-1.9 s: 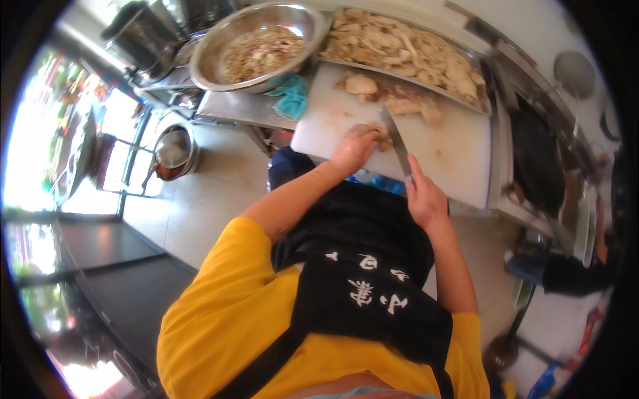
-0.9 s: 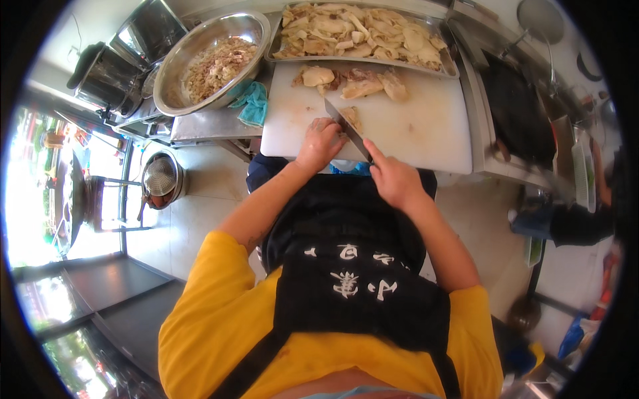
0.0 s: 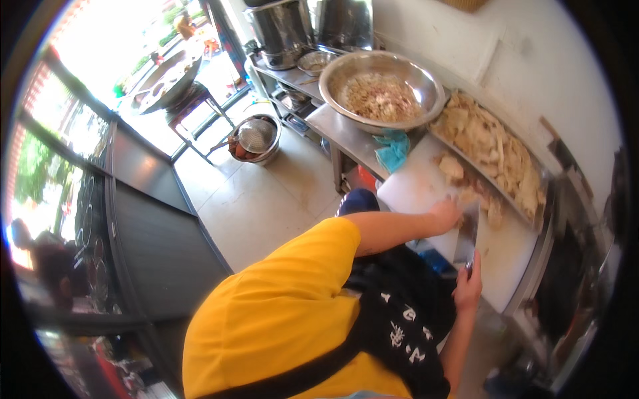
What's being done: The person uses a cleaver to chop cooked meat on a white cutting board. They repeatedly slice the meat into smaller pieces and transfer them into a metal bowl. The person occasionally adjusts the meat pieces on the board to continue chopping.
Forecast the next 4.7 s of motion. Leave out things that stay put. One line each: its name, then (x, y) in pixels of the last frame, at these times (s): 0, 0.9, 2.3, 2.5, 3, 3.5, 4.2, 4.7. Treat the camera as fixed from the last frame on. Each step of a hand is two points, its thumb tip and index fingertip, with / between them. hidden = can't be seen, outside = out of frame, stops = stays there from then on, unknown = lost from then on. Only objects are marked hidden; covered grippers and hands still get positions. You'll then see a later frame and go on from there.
steel cleaver: (467, 236) (465, 233) (448, 223) (448, 219) (478, 247) (453, 236) (451, 151) (479, 234)
small tan portion of cooked meat: (458, 211) (447, 218) (448, 219) (446, 218) (446, 219) (451, 216) (396, 98) hidden
left hand: (454, 222)/(456, 209) (439, 226)/(447, 212) (430, 221)/(433, 217) (429, 222)/(432, 218) (429, 209)/(434, 188) (450, 214)/(449, 194) (420, 99)/(416, 92) (446, 170)/(459, 166)
right hand: (463, 269)/(476, 251) (452, 271)/(468, 249) (439, 269)/(453, 246) (437, 269)/(450, 246) (471, 284)/(482, 269) (443, 268)/(455, 256) (447, 193)/(458, 173) (464, 270)/(480, 255)

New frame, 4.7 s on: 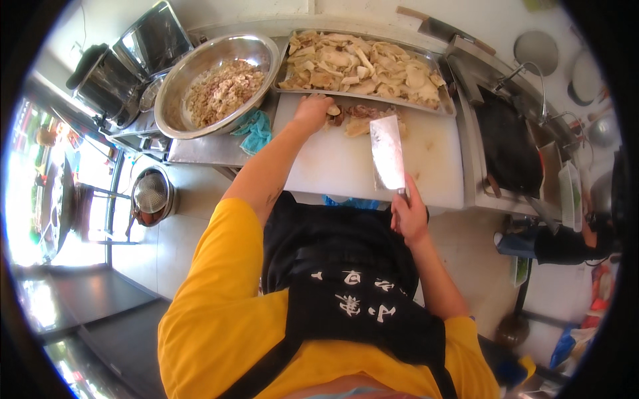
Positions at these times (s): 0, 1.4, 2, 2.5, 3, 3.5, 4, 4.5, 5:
steel cleaver: (388, 155) (395, 180) (379, 172) (370, 175) (394, 166) (380, 166) stops
pale chunk of cooked meat: (326, 108) (363, 162) (358, 159) (358, 157) (363, 163) stops
left hand: (321, 113)/(331, 102) (346, 170)/(348, 151) (351, 168)/(355, 152) (351, 167)/(354, 151) (351, 168)/(355, 152) (350, 170)/(353, 161) (353, 172)/(356, 161) stops
right hand: (395, 197)/(403, 173) (401, 220)/(403, 205) (388, 215)/(394, 195) (380, 215)/(386, 194) (400, 210)/(410, 189) (398, 206)/(398, 179) (400, 205)/(400, 177) (399, 206)/(399, 176) (405, 202)/(405, 174)

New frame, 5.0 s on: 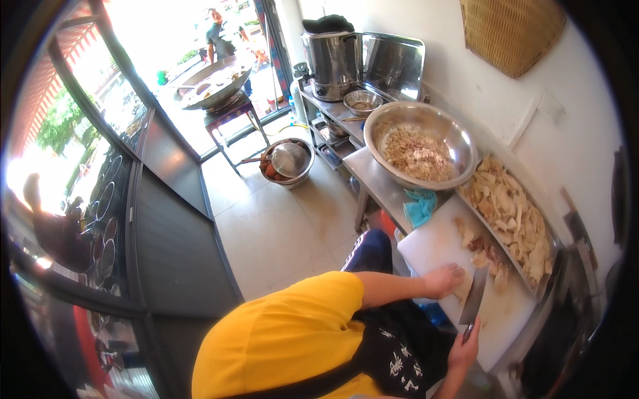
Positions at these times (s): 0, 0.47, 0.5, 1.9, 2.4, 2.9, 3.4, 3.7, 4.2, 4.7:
steel cleaver: (474, 297) (475, 298) (475, 297) (475, 293) (474, 293) (473, 286) (469, 284) (469, 282) (459, 281) (465, 332)
left hand: (451, 289)/(457, 284) (450, 294)/(460, 288) (449, 295)/(460, 289) (450, 296)/(459, 290) (448, 288)/(458, 283) (451, 282)/(460, 279) (453, 281)/(458, 277) (452, 281)/(456, 278) (450, 279)/(450, 277) (450, 281)/(468, 292)
right hand: (461, 336)/(479, 317) (462, 332)/(478, 320) (462, 332)/(478, 321) (461, 334)/(479, 315) (460, 332)/(478, 315) (455, 328)/(474, 308) (452, 326)/(470, 305) (450, 327)/(468, 306) (443, 328)/(460, 305) (438, 360)/(458, 352)

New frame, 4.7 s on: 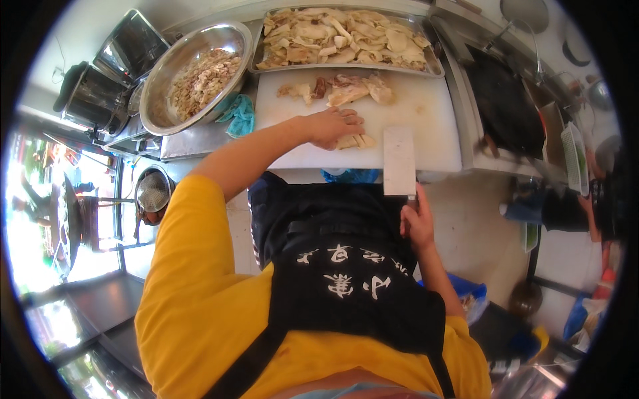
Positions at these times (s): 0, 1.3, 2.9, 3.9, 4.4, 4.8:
steel cleaver: (399, 162) (371, 127) (365, 137) (346, 131) (340, 137) (335, 142)
pale chunk of cooked meat: (352, 139) (343, 130) stops
left hand: (335, 139)/(361, 130) (345, 139)/(335, 118) (345, 143)/(338, 121) (332, 142)/(328, 124) (329, 144)/(324, 128) (325, 149)/(322, 135)
right hand: (403, 207)/(413, 182) (390, 173)/(387, 143) (392, 176)/(387, 144) (371, 181)/(368, 148) (368, 183)/(362, 150) (364, 188)/(355, 155)

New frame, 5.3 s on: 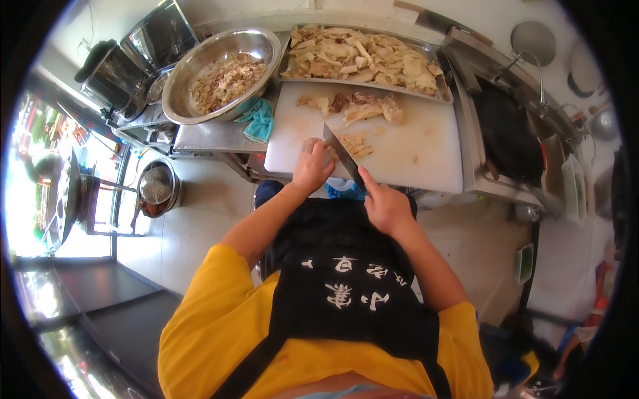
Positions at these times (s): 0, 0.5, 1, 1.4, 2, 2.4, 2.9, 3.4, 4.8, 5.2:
steel cleaver: (342, 155) (445, 157) (376, 152) (347, 152) (273, 57) (390, 99) (374, 133) (355, 126) (350, 132) (366, 134)
pale chunk of cooked meat: (352, 146) (357, 145) (359, 139) (339, 132) (233, 77) hidden hidden hidden hidden hidden
dark reddish portion of cooked meat: (338, 102) (338, 102) (338, 102) (338, 102) (337, 102) (336, 102) (338, 115) (342, 124) (340, 137) (346, 137)
left hand: (333, 160)/(327, 143) (358, 159)/(344, 125) (369, 150)/(360, 122) (349, 134)/(336, 120) (241, 63)/(231, 65) (333, 103)/(330, 93) (339, 133)/(338, 119) (341, 136)/(339, 118) (332, 143)/(332, 131) (328, 142)/(332, 130)
right hand: (368, 198)/(362, 167) (443, 190)/(454, 175) (385, 191)/(391, 165) (353, 189)/(358, 163) (292, 90)/(295, 61) (400, 146)/(409, 119) (388, 182)/(396, 150) (376, 167)/(368, 140) (372, 177)/(368, 147) (384, 185)/(383, 154)

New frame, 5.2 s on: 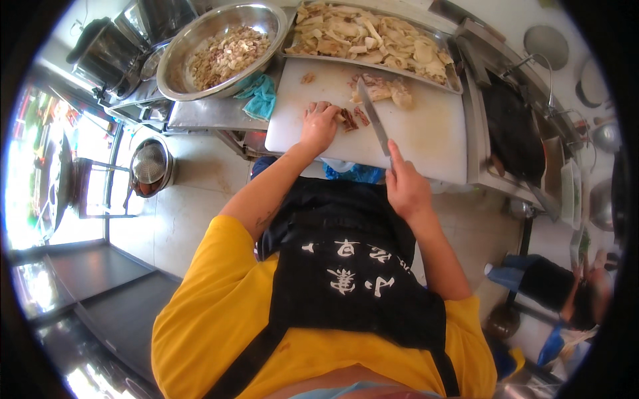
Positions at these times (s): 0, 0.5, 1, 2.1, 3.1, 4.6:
steel cleaver: (374, 118) (354, 128) (343, 128) (381, 149) (360, 102) (340, 113)
left hand: (332, 122)/(337, 110) (328, 127)/(332, 119) (323, 125)/(326, 121) (325, 129)/(345, 117) (345, 127)/(338, 107) (335, 128)/(334, 116)
right hand: (390, 172)/(392, 140) (373, 174)/(370, 142) (366, 173)/(361, 141) (386, 193)/(394, 169) (375, 150)/(374, 119) (361, 155)/(358, 124)

